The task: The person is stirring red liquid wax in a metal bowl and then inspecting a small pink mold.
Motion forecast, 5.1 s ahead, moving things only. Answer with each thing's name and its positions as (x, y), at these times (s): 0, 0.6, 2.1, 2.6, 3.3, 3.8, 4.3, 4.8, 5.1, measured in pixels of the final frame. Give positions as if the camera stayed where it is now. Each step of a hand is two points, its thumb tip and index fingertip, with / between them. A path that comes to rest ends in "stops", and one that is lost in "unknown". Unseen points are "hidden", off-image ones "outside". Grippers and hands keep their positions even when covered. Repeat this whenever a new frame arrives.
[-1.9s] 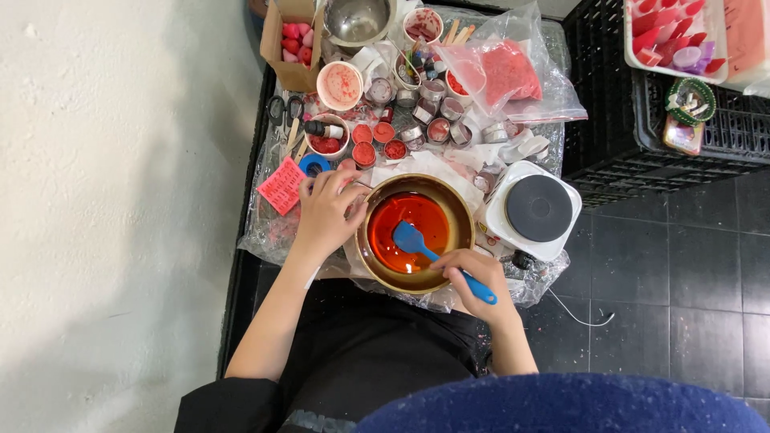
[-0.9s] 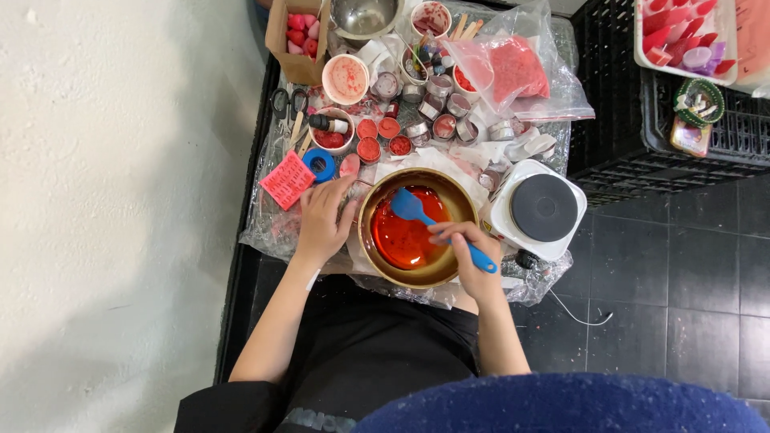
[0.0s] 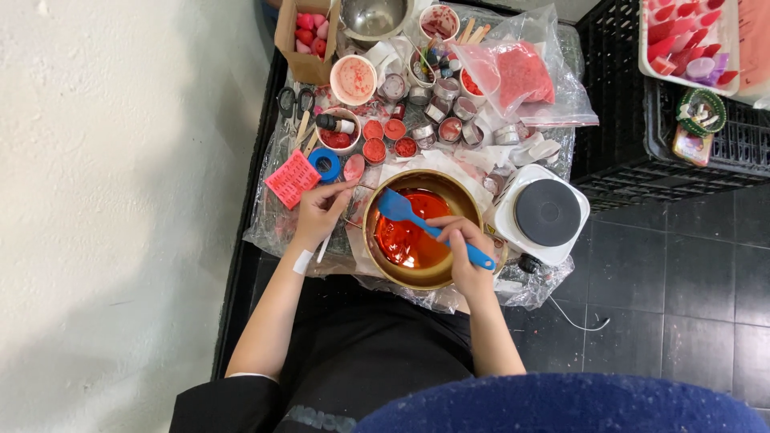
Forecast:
blue silicone spatula: (433, 230) (440, 249) (439, 223) (456, 258) (450, 228) (444, 247) (446, 221) (455, 250) (436, 228)
left hand: (349, 194)/(354, 182) (351, 199)/(353, 179) (356, 205)/(354, 179) stops
right hand: (453, 230)/(441, 239) (455, 241)/(445, 252) (470, 219)/(451, 228) (482, 245)/(468, 257) (483, 223)/(464, 230) (464, 235)/(453, 248) (481, 215)/(465, 222) (484, 232)/(469, 246) (462, 217)/(450, 227)

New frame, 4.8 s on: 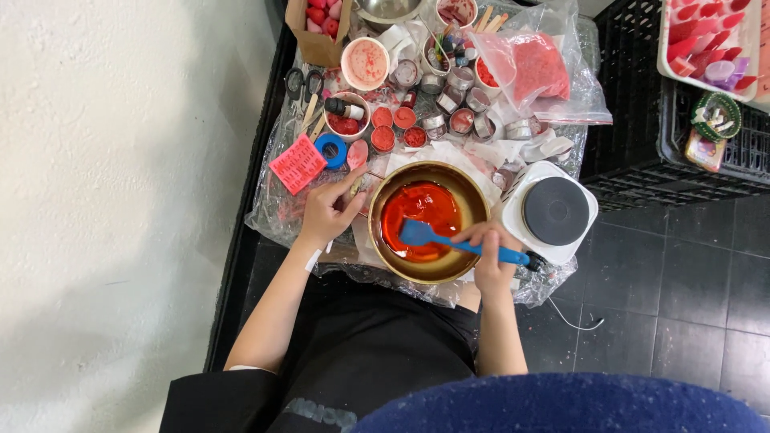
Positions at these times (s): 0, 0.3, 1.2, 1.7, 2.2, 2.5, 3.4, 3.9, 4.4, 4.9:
blue silicone spatula: (461, 245) (442, 223) (471, 242) (446, 220) (480, 231) (470, 245) (463, 241) (442, 230) (468, 241) (441, 229)
right hand: (491, 229)/(475, 242) (470, 213)/(457, 222) (503, 227)/(483, 242) (479, 217)/(467, 223) (514, 219)/(496, 231) (496, 230)/(480, 247) (492, 220)/(474, 238) (479, 214)/(461, 228) (501, 219)/(481, 237) (479, 213)/(460, 226)

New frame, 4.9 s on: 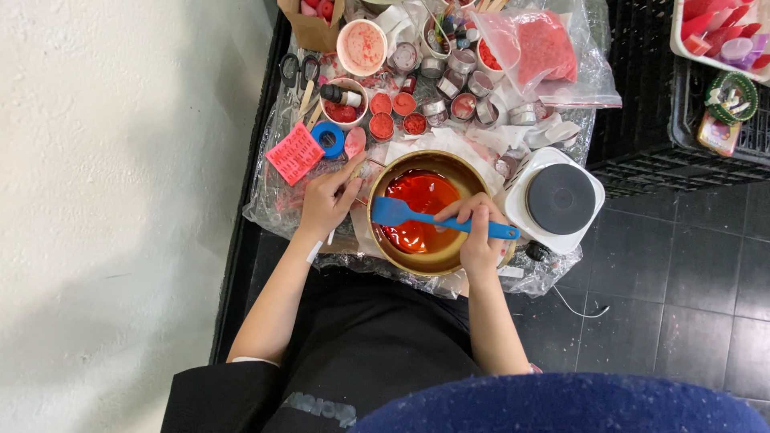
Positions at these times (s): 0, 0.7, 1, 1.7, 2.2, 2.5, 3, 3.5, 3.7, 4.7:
blue silicone spatula: (443, 221) (447, 217) (438, 219) (434, 205) (428, 213) (430, 214) (433, 223) (431, 222) (435, 221) (439, 223)
right hand: (483, 204)/(463, 218) (486, 207)/(467, 217) (471, 207)/(456, 217) (439, 203)/(432, 202) (437, 213)/(427, 215) (441, 212)/(429, 215) (444, 221)/(435, 227) (442, 220)/(432, 226) (447, 218)/(437, 224) (452, 219)/(442, 224)

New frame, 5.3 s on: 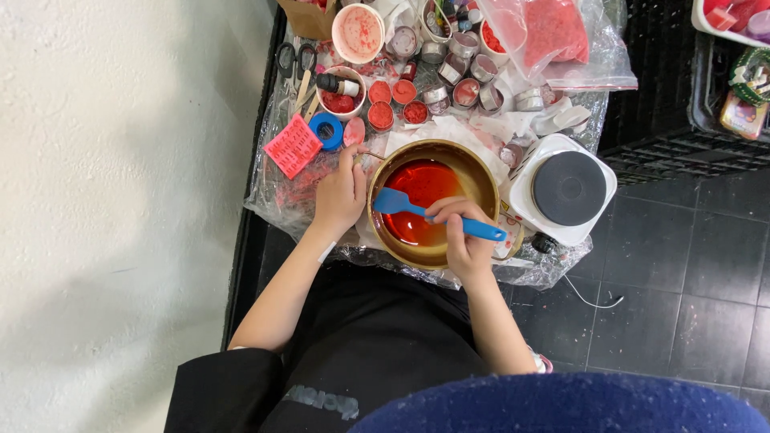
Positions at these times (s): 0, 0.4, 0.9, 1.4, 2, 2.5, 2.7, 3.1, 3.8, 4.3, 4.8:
blue silicone spatula: (438, 216) (436, 213) (435, 217) (433, 224) (441, 227) (484, 222) (469, 248) (480, 251) (472, 230) (465, 233) (476, 241)
left hand: (360, 167)/(361, 148) (361, 168)/(361, 148) (361, 167)/(361, 148) (361, 167)/(362, 148) (361, 167)/(363, 149) (358, 177)/(362, 147) (354, 188)/(360, 169) (363, 193)/(358, 197) (371, 208)/(365, 218) (367, 190)/(359, 196) (370, 188)/(363, 188)
right hand: (451, 213)/(440, 219) (450, 209)/(440, 215) (447, 215)/(438, 221) (444, 220)/(434, 226) (455, 221)/(442, 228) (489, 224)/(482, 227) (482, 247)/(477, 257) (496, 246)/(484, 258) (474, 238)/(473, 238) (471, 236)/(466, 241) (489, 236)/(477, 247)

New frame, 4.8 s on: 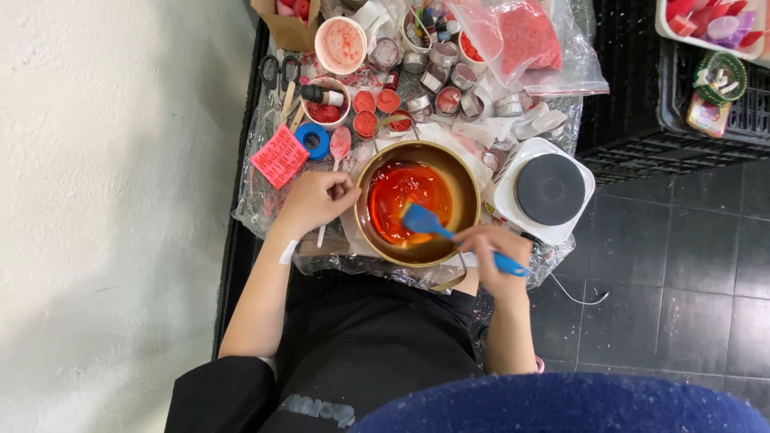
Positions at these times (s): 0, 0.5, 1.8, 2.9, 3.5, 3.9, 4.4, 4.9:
blue silicone spatula: (463, 242) (432, 206) (448, 210) (438, 197) (461, 214) (428, 209) (461, 216) (473, 221)
right hand: (475, 236)/(465, 247) (443, 201)/(430, 206) (466, 201)/(453, 214) (461, 191)/(444, 200) (479, 201)/(465, 219) (436, 202)/(427, 209) (479, 203)/(461, 215) (505, 202)/(485, 222)

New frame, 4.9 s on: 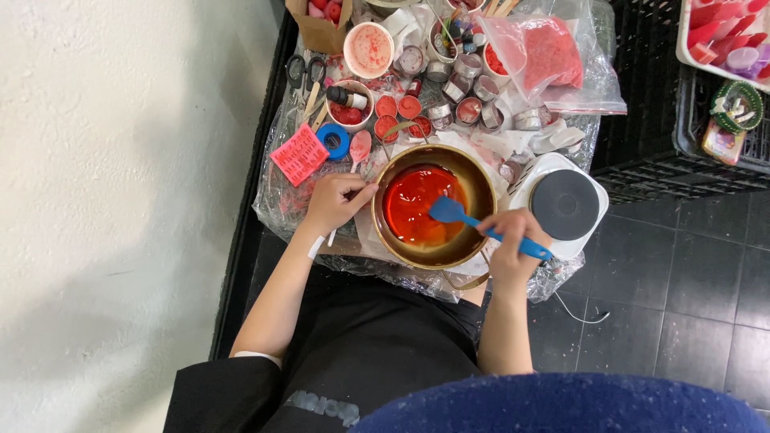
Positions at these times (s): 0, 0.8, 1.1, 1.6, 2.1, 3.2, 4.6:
blue silicone spatula: (487, 230) (447, 210) (452, 214) (441, 212) (448, 215) (447, 213) (508, 241)
left hand: (375, 189)/(363, 198) (377, 189)/(364, 198) (376, 189)/(364, 197) (377, 189)/(364, 198) (377, 189)/(364, 198) (376, 189)/(364, 197) (374, 152)/(378, 141)
right hand: (520, 213)/(498, 231) (459, 201)/(451, 205) (468, 208)/(459, 216) (449, 211)/(443, 211) (459, 210)/(452, 217) (463, 211)/(456, 217) (519, 253)/(529, 244)

